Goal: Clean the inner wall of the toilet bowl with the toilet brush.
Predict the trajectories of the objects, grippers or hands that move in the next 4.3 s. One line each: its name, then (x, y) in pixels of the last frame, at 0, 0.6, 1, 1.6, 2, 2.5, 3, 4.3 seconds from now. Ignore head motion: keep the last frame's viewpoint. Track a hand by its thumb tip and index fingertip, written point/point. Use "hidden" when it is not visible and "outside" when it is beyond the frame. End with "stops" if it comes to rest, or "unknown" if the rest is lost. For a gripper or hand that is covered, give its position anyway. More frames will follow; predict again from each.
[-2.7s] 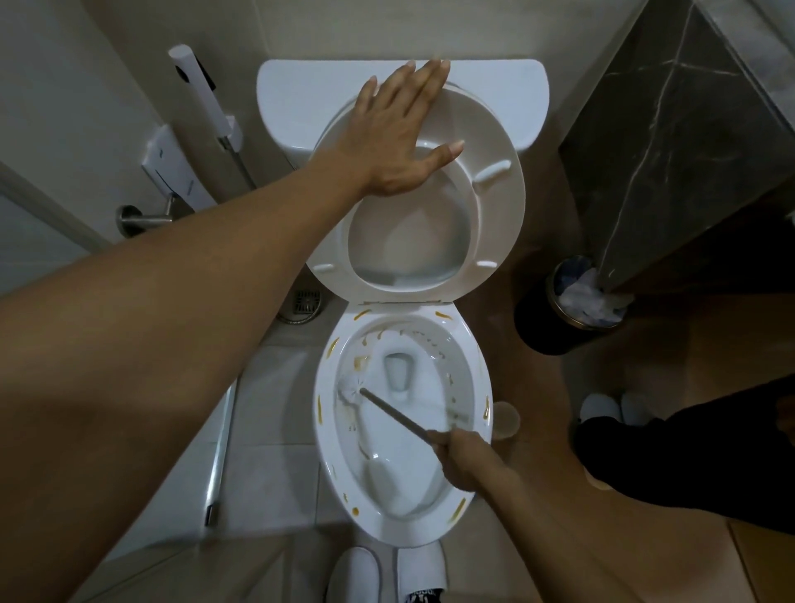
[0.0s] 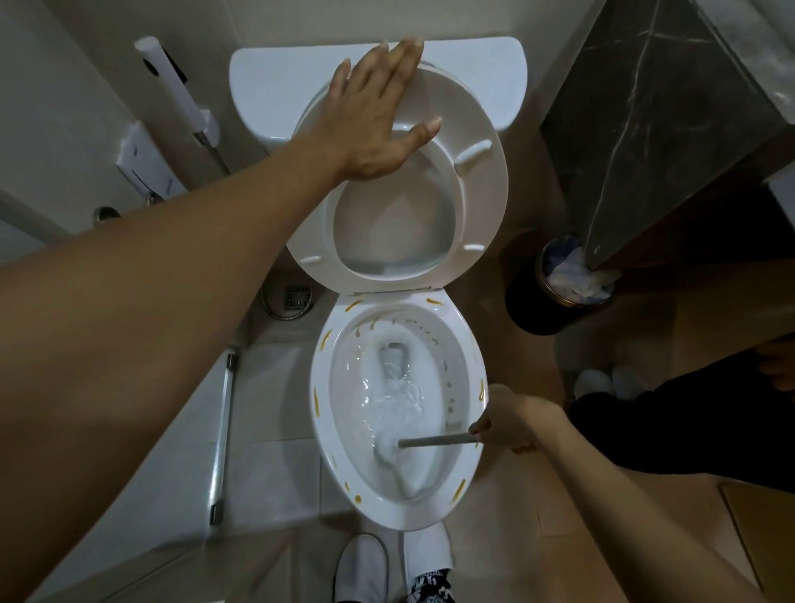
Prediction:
toilet brush with white bristles and metal handle: (437, 440) (406, 419) (412, 414) (414, 365) (409, 367) (413, 364) (420, 366) (407, 426)
right hand: (481, 433)/(476, 428) (451, 426)/(439, 423) (451, 421)/(446, 419) (444, 404)/(440, 392) (438, 415)/(436, 399) (443, 403)/(438, 388) (449, 406)/(446, 392) (450, 439)/(440, 435)

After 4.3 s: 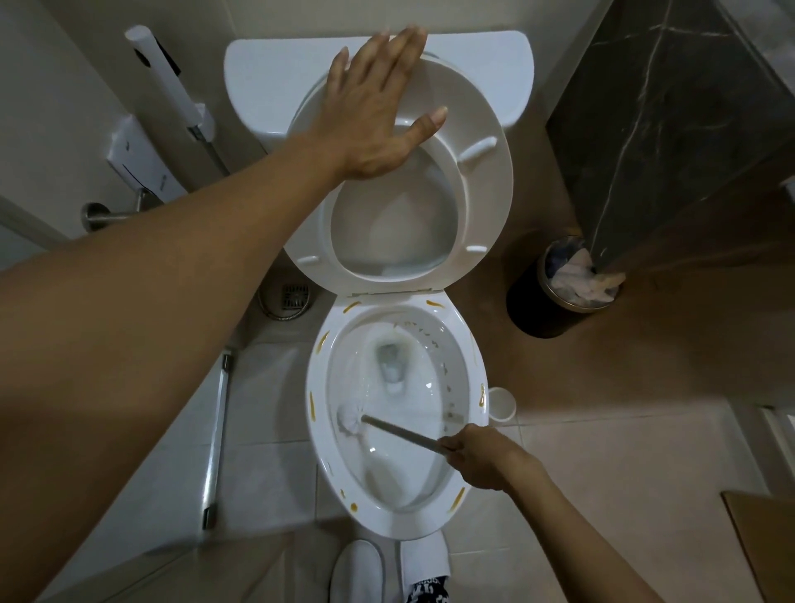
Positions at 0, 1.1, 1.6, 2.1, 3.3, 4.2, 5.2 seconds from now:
toilet brush with white bristles and metal handle: (405, 434) (433, 464) (431, 440) (482, 406) (478, 405) (424, 367) (454, 386)
right hand: (449, 448)/(439, 443) (474, 483)/(464, 476) (467, 462)/(464, 459) (528, 424)/(526, 423) (523, 411)/(520, 407) (453, 398)/(451, 394) (482, 420)/(472, 414)

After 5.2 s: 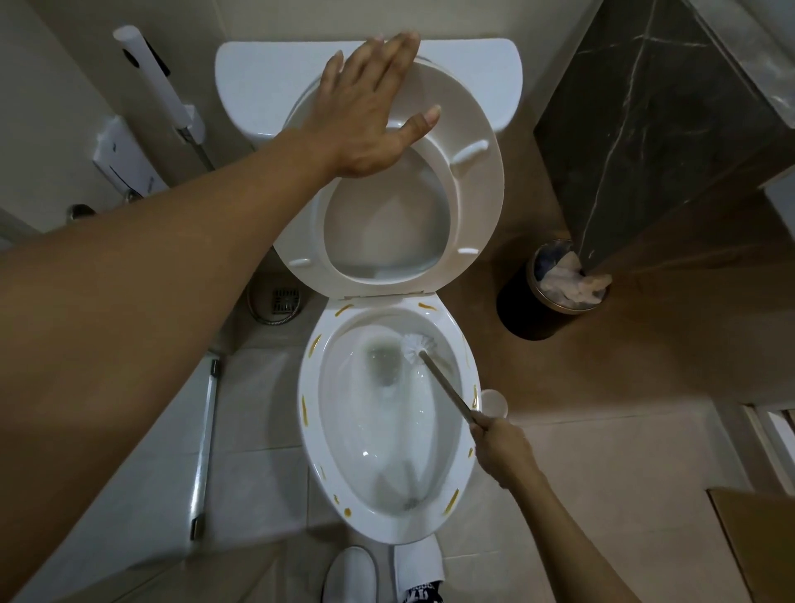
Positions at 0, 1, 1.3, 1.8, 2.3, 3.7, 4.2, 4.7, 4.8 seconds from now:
toilet brush with white bristles and metal handle: (447, 388) (425, 371) (420, 366) (431, 371) (396, 414) (414, 411) (417, 412) (452, 387) (454, 379)
right hand: (476, 421)/(466, 415) (453, 401)/(449, 397) (455, 404)/(448, 393) (465, 404)/(457, 393) (441, 430)/(430, 417) (440, 433)/(443, 429) (443, 434)/(445, 432) (487, 405)/(485, 404) (485, 395)/(488, 400)

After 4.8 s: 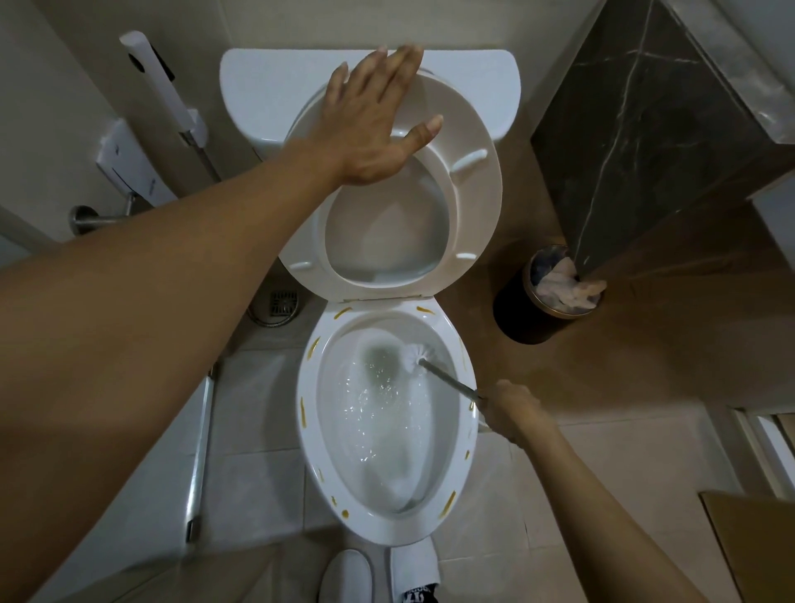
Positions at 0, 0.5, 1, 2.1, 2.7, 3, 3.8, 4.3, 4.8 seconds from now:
toilet brush with white bristles and metal handle: (452, 382) (452, 389) (431, 367) (434, 373) (386, 401) (398, 435) (396, 409) (404, 423) (420, 426)
right hand: (482, 398)/(485, 403) (492, 397)/(490, 401) (461, 385)/(458, 385) (465, 407)/(460, 397) (429, 407)/(420, 407) (447, 432)/(436, 424) (440, 414)/(432, 410) (448, 418)/(439, 416) (465, 429)/(459, 423)

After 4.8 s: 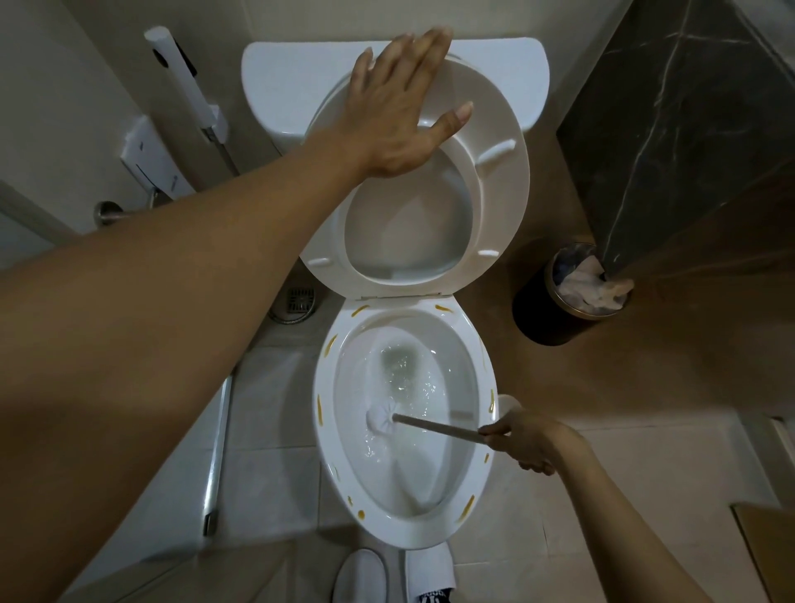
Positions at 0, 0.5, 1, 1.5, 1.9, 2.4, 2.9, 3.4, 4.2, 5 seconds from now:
toilet brush with white bristles and metal handle: (440, 428) (441, 474) (455, 462) (478, 449) (487, 463) (495, 444) (487, 371) (479, 373) (466, 404) (448, 360)
right hand: (487, 432)/(480, 425) (490, 455)/(497, 460) (505, 446)/(511, 448) (528, 443)/(525, 443) (541, 445)/(544, 443) (540, 426)/(550, 430) (531, 380)/(532, 378) (513, 381)/(514, 376) (507, 395)/(509, 395) (488, 373)/(486, 365)

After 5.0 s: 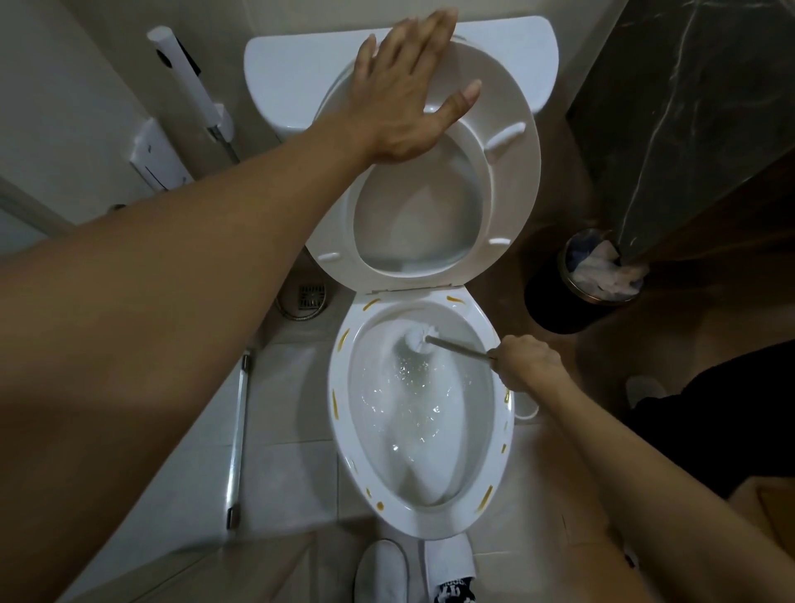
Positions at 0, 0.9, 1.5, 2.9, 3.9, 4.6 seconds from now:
toilet brush with white bristles and metal handle: (462, 351) (433, 350) (455, 404) (449, 409) (452, 457) (430, 364)
right hand: (503, 363)/(500, 355) (469, 358)/(471, 347) (490, 411)/(495, 414) (475, 422)/(480, 423) (497, 438)/(506, 438) (471, 383)/(464, 379)

